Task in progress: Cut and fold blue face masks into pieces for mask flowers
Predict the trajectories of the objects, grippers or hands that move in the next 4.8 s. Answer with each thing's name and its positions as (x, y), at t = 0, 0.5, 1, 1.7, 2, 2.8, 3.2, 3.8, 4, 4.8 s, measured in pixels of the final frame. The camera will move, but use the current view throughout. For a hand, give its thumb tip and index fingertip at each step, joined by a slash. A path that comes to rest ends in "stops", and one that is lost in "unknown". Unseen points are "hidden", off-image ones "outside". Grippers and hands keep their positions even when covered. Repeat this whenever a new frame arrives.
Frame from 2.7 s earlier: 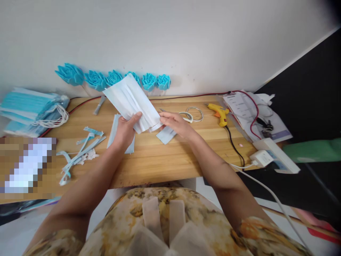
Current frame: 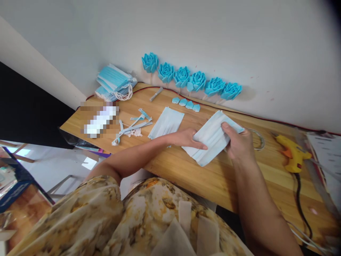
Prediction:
light blue pleated mask sheet: (214, 137) (213, 137) (213, 137) (215, 133) (215, 133) (205, 125) (205, 117) (208, 124) (206, 126) (211, 137)
left hand: (210, 154)/(202, 147) (214, 148)/(200, 147) (212, 150)/(197, 147) (213, 147)/(200, 146) (212, 147)/(200, 146) (207, 129)/(200, 130) (202, 118)/(197, 118) (203, 118)/(194, 122) (201, 114)/(191, 121) (211, 134)/(203, 135)
right hand: (221, 123)/(223, 126) (221, 122)/(223, 125) (221, 123)/(223, 125) (225, 123)/(224, 123) (215, 126)/(219, 124) (228, 121)/(215, 129) (215, 124)/(210, 129) (218, 123)/(214, 131) (220, 122)/(216, 128) (224, 122)/(216, 126)

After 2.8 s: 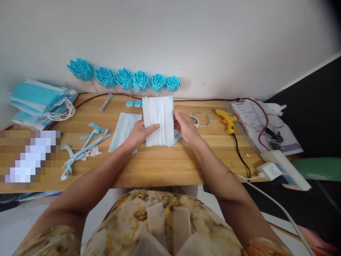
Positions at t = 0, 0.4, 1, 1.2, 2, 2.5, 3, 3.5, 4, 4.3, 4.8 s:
light blue pleated mask sheet: (159, 121) (156, 113) (161, 119) (160, 122) (167, 130) (170, 129) (157, 122) (154, 119) (154, 119) (156, 121) (157, 121)
left hand: (161, 124)/(158, 126) (153, 115)/(151, 116) (153, 115)/(149, 120) (150, 112)/(146, 120) (164, 128)/(161, 130) (167, 134)/(165, 132) (156, 119)/(155, 118) (155, 116)/(152, 115) (157, 118)/(154, 115) (161, 122)/(156, 118) (160, 122)/(155, 117)
right hand: (173, 112)/(168, 122) (165, 118)/(165, 123) (167, 116)/(169, 123) (169, 115)/(169, 121) (170, 114)/(169, 119) (174, 110)/(172, 117) (166, 118)/(161, 120) (163, 122)/(156, 115) (160, 128)/(157, 118) (164, 118)/(159, 118) (160, 127)/(157, 117)

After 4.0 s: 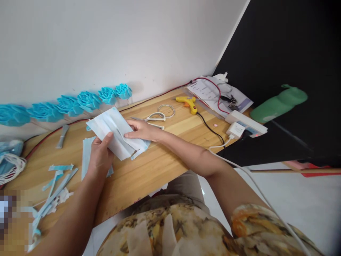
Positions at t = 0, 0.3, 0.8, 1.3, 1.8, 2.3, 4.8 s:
light blue pleated mask sheet: (115, 133) (116, 134) (119, 134) (118, 135) (125, 137) (127, 138) (172, 150)
left hand: (115, 131)/(114, 128) (120, 133)/(118, 130) (119, 133)/(118, 130) (120, 133)/(122, 131) (129, 137)/(126, 138) (132, 139)/(130, 138) outside
right hand: (123, 139)/(119, 130) (122, 128)/(120, 130) (123, 138)/(119, 129) (120, 132)/(120, 130) (122, 134)/(130, 133) (120, 135)/(127, 134) (169, 147)/(172, 140)

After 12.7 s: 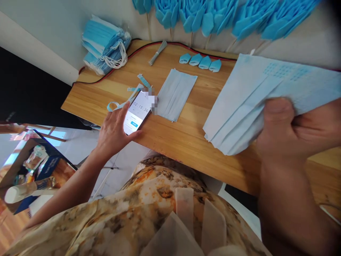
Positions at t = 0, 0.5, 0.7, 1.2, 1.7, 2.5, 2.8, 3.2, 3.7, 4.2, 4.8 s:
light blue pleated mask sheet: hidden (255, 103) (256, 102) (249, 103) (250, 103) (255, 97) (256, 96) (254, 95) (249, 96) stops
black smartphone: (138, 113) (135, 109) (111, 96) (99, 101) (100, 100) (100, 100) (100, 100) (102, 98) stops
pile of trimmed mask strips: (131, 96) (131, 96) (131, 96) (131, 96) (130, 102) (140, 95) stops
left hand: (143, 130)/(130, 102) (136, 124)/(121, 98) (119, 118)/(89, 86) (104, 114)/(77, 92) (118, 114)/(118, 105) (91, 96)/(83, 82) (102, 97)/(83, 81) (115, 103)/(93, 80) (112, 104)/(95, 79) (112, 108)/(96, 83) (112, 104)/(97, 81)

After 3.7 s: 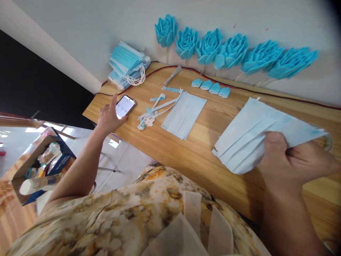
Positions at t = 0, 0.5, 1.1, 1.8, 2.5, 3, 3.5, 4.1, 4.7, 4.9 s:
light blue pleated mask sheet: (257, 132) (255, 133) (257, 134) (267, 132) (268, 131) (271, 131) (267, 133) (269, 133) (319, 134) (339, 137)
pile of trimmed mask strips: (155, 112) (155, 112) (155, 112) (155, 112) (155, 112) (155, 112) (155, 112) (154, 110) (150, 120) (150, 120)
left hand: (128, 117)/(116, 93) (127, 119)/(117, 97) (128, 116)/(118, 96) (129, 115)/(119, 95) (129, 116)/(118, 95) (129, 114)/(117, 94) (131, 113)/(119, 93) (159, 106)/(162, 97) (175, 128)/(180, 115) (187, 136)/(192, 127)
right hand: (265, 137)/(270, 149) (263, 138)/(267, 148) (266, 136)/(271, 150) (279, 135)/(284, 154) (285, 133)/(286, 151) (287, 133)/(292, 154) (286, 131)/(292, 155) (291, 130)/(293, 153) outside outside

